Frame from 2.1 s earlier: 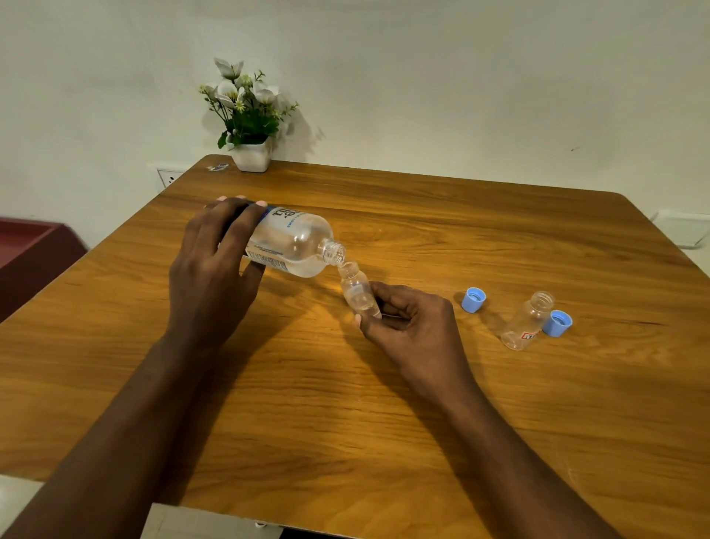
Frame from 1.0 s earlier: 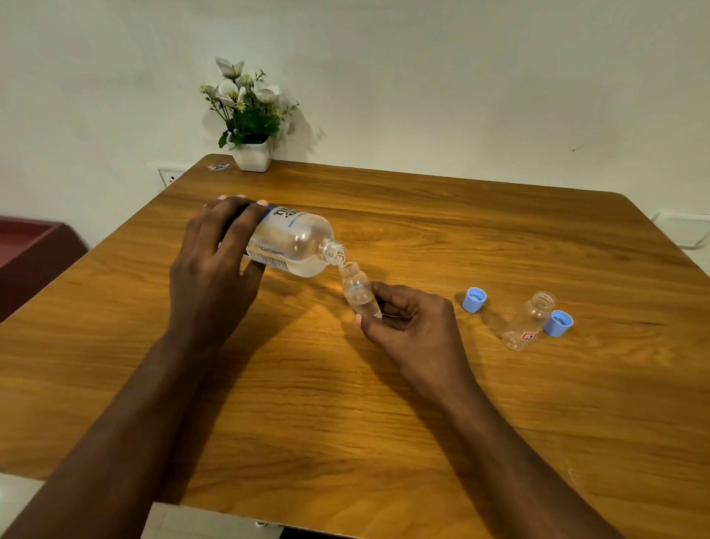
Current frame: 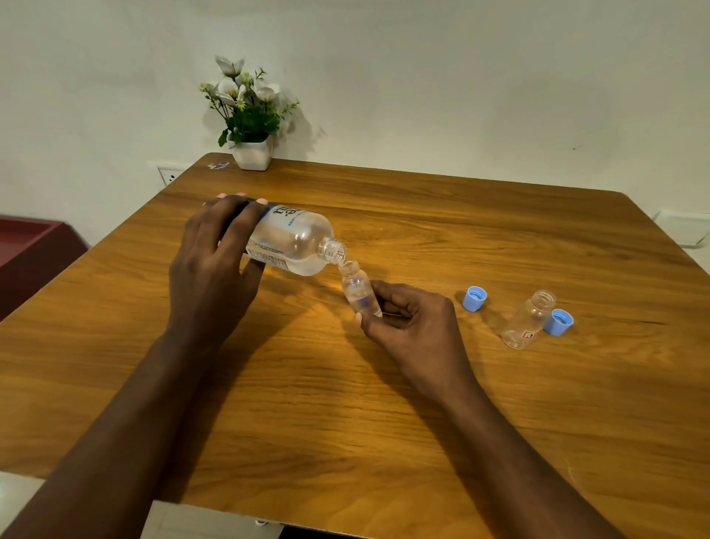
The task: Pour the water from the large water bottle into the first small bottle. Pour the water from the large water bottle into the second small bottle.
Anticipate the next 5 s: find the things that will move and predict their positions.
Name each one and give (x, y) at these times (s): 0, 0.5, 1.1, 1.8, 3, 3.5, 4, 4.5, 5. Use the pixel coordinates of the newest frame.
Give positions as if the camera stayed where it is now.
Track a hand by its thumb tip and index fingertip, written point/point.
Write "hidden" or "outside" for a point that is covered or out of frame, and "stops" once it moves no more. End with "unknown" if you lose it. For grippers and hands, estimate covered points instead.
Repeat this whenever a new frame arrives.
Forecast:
large clear water bottle: (277, 236) (278, 235) (278, 236) (283, 237) (305, 247) (289, 241) stops
small plain clear bottle: (361, 290) (361, 291) (361, 290) (362, 290) (373, 280) (397, 266) (392, 257) stops
left hand: (256, 249)/(253, 199) (256, 249)/(253, 198) (257, 248)/(254, 199) (263, 251)/(256, 200) (321, 282)/(286, 224) (320, 278)/(283, 223) (315, 295)/(285, 259) (378, 322)/(378, 293) (481, 335)/(479, 307)
right hand: (356, 314)/(354, 280) (359, 315)/(354, 281) (360, 315)/(355, 279) (356, 313)/(357, 279) (363, 301)/(372, 270) (386, 284)/(394, 262) (380, 277)/(391, 264) (414, 297)/(419, 282) (532, 343)/(558, 323)

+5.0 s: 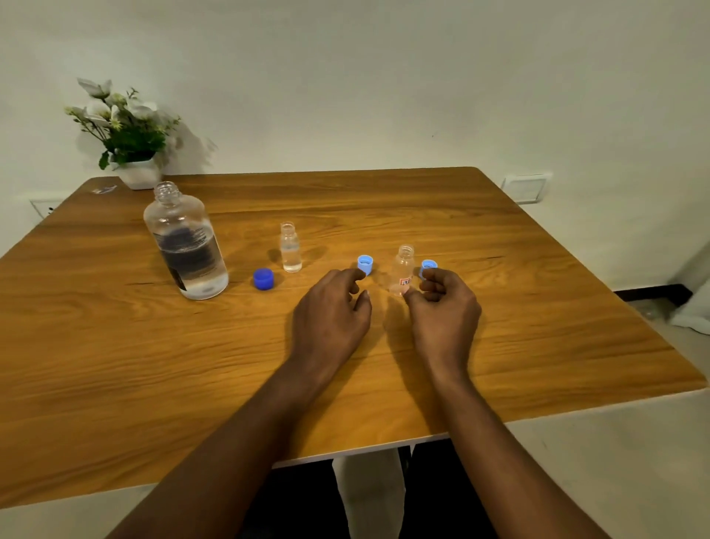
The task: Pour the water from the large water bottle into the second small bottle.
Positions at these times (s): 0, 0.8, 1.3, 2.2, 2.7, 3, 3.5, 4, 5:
large clear water bottle: (188, 244) (188, 244) (188, 244) (185, 241) (191, 238) (201, 237) (197, 239) (192, 239) (183, 238)
small clear bottle with red sticker: (402, 271) (386, 279) (274, 285) (262, 282) (264, 266) (264, 263) (263, 263) (259, 263) (255, 266)
left hand: (366, 289)/(362, 268) (357, 293)/(353, 273) (259, 305)/(254, 283) (223, 269)/(159, 235) (220, 264)/(174, 222) (217, 264)/(176, 220) (201, 265)/(172, 218) (193, 265)/(166, 216) (176, 262)/(155, 214)
right hand: (405, 286)/(421, 268) (373, 295)/(385, 280) (267, 305)/(272, 283) (255, 305)/(259, 280) (262, 285)/(260, 259) (261, 284)/(259, 269) (262, 286)/(260, 260) (260, 286)/(257, 261) (257, 290)/(252, 271)

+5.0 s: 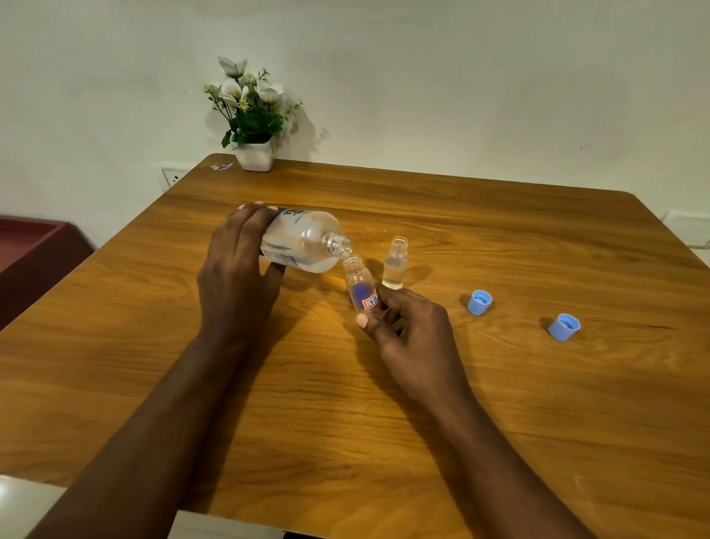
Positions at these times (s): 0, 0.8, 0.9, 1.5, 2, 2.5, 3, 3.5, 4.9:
left hand: (279, 261)/(271, 210) (273, 254)/(268, 208) (271, 255)/(268, 206) (270, 254)/(269, 207) (269, 247)/(266, 205) (266, 246)/(264, 204) (266, 246)/(266, 203) (266, 246)/(265, 204) (267, 240)/(264, 202)

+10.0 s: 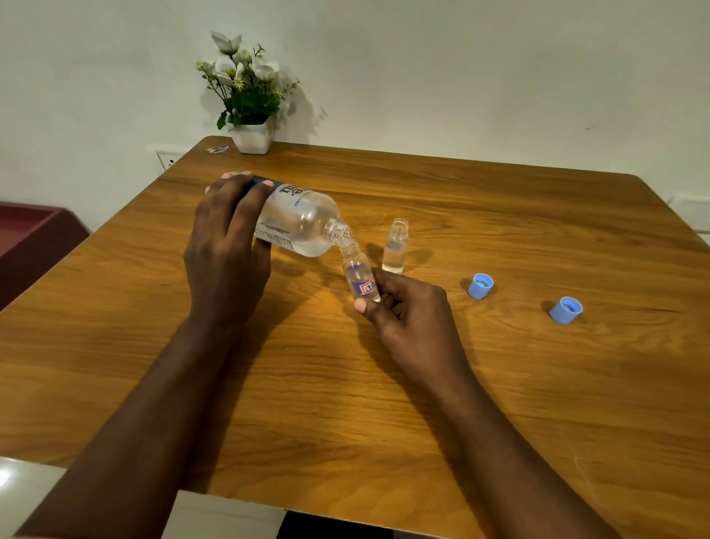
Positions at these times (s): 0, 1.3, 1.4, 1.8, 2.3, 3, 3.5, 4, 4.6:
large clear water bottle: (285, 217) (284, 217) (285, 217) (284, 217) (285, 216) (284, 216) (294, 220) (314, 232) (286, 215)
left hand: (258, 220)/(257, 181) (256, 222)/(258, 180) (256, 222)/(258, 180) (258, 221)/(258, 180) (257, 220)/(257, 180) (255, 221)/(258, 180) (272, 235)/(267, 186) (311, 264)/(291, 205) (312, 253)/(272, 202)

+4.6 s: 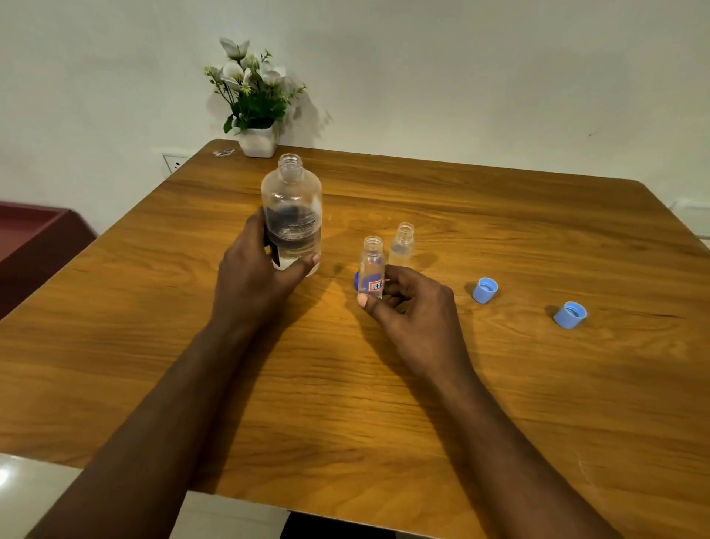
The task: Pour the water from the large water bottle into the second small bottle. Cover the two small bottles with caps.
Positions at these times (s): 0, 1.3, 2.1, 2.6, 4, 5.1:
small plain clear bottle: (402, 248) (402, 248) (402, 248) (402, 248) (399, 252) (416, 323)
small clear bottle with red sticker: (372, 268) (479, 306) (543, 305) (544, 309) stops
light blue cap: (485, 290) (485, 290) (485, 290) (485, 290) (464, 282) (472, 326)
left hand: (318, 256)/(279, 207) (406, 319)/(406, 297) (455, 311)/(454, 292) (455, 314)/(450, 293) (414, 262)/(378, 242) (434, 338)/(422, 316)
right hand: (360, 294)/(368, 269) (457, 322)/(469, 301) (524, 316)/(532, 306) (526, 317)/(530, 314) (474, 283)/(467, 295) (466, 333)/(477, 306)

